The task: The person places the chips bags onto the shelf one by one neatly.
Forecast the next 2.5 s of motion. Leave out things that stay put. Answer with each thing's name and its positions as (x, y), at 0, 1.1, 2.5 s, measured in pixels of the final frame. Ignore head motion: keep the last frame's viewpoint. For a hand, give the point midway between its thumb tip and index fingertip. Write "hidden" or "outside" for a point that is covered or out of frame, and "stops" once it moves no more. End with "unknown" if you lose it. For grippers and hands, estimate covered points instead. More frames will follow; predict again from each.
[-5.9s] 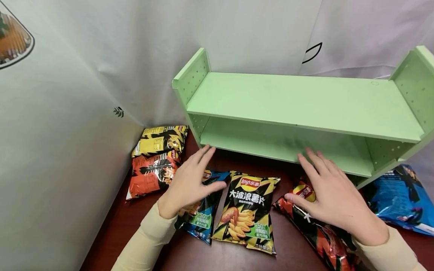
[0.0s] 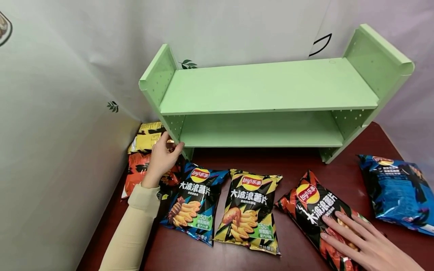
red Lay's chips bag: (329, 219) (328, 217) (326, 209)
right hand: (330, 262) (327, 257) (327, 243)

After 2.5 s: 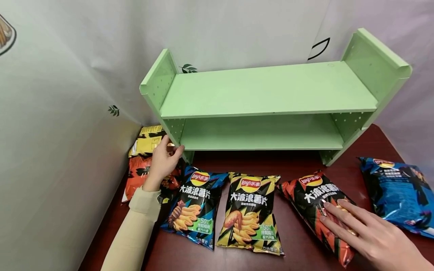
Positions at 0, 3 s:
red Lay's chips bag: (327, 212) (338, 93)
right hand: (329, 246) (349, 108)

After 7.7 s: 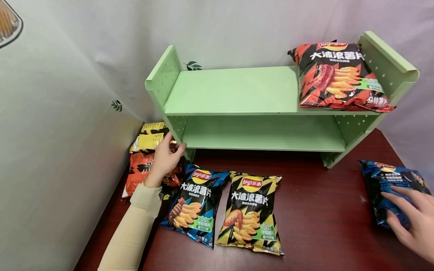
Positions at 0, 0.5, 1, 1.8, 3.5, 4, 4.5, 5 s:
blue Lay's chips bag: (399, 198) (399, 198) (401, 196) (403, 194) hidden hidden hidden (324, 207)
right hand: (391, 202) (390, 219) (385, 218) (393, 217) unknown

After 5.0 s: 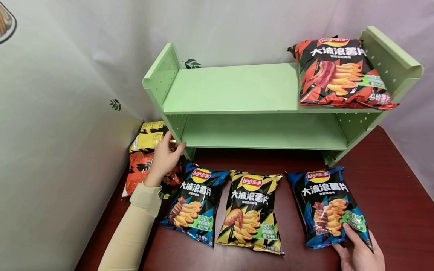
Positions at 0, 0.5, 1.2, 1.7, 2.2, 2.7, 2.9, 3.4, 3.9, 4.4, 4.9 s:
right hand: (351, 219) (351, 225) (345, 228) (320, 241) (316, 236) (320, 236) (319, 235) (313, 235) (311, 245) (313, 248) (316, 236)

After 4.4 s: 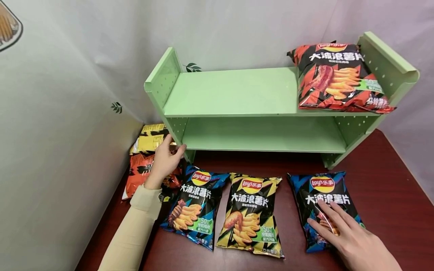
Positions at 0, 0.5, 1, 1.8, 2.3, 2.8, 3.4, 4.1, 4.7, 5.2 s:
blue Lay's chips bag: (327, 212) (327, 210) (328, 209) (327, 206) (314, 204) (300, 198) (278, 179) (253, 120) (252, 80) (255, 75)
right hand: (313, 251) (315, 238) (323, 234) (322, 235) (310, 254) (303, 247) (286, 218) (253, 144) (241, 97) (237, 80)

